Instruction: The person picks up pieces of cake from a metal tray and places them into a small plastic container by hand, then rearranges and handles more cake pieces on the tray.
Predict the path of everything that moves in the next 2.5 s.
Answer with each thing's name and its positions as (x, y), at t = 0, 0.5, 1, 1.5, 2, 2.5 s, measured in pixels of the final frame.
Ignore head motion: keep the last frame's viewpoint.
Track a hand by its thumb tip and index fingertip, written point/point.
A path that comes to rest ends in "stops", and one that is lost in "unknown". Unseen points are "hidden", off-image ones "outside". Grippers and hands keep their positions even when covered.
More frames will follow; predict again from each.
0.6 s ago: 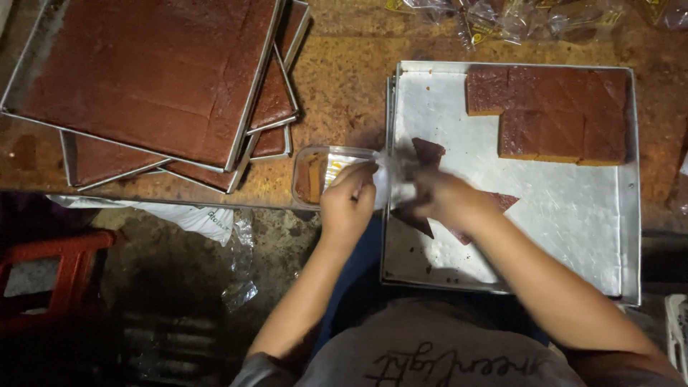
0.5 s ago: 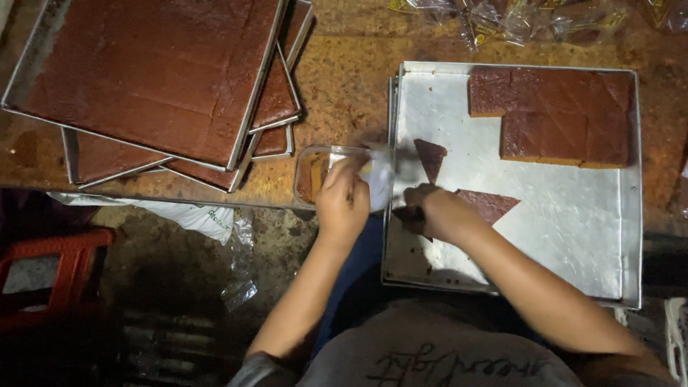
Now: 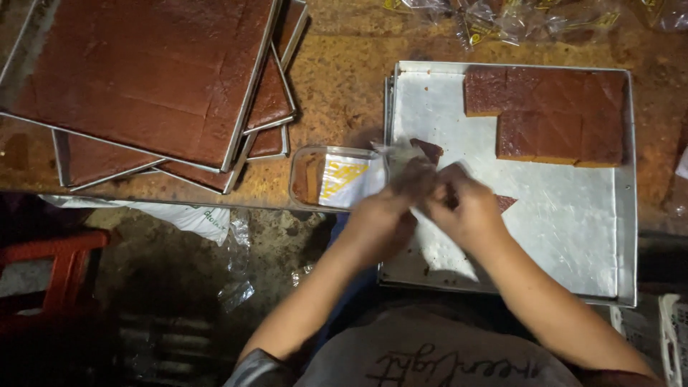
triangular brown cake piece: (429, 152) (424, 151) (425, 183) hidden hidden hidden
brown cake piece: (456, 226) (456, 226) (451, 221) (448, 217) (427, 202) hidden
triangular brown cake piece: (501, 203) (501, 203) (501, 203) (490, 200) (452, 211) (459, 205)
clear plastic wrapper with yellow print: (349, 181) (353, 173) (403, 171) hidden hidden hidden
clear plastic wrapper with yellow print: hidden hidden (349, 178) (358, 176) (365, 175) (418, 173)
left hand: (414, 212)/(429, 182) (384, 194)/(382, 188) (408, 202)/(424, 173) (385, 197)/(379, 196) (383, 199)/(396, 185) (434, 211)/(457, 180)
right hand: (425, 205)/(425, 176) (418, 165)/(427, 142) (412, 203)/(419, 173) (447, 246)/(446, 206) (459, 223)/(464, 209) (470, 226)/(462, 207)

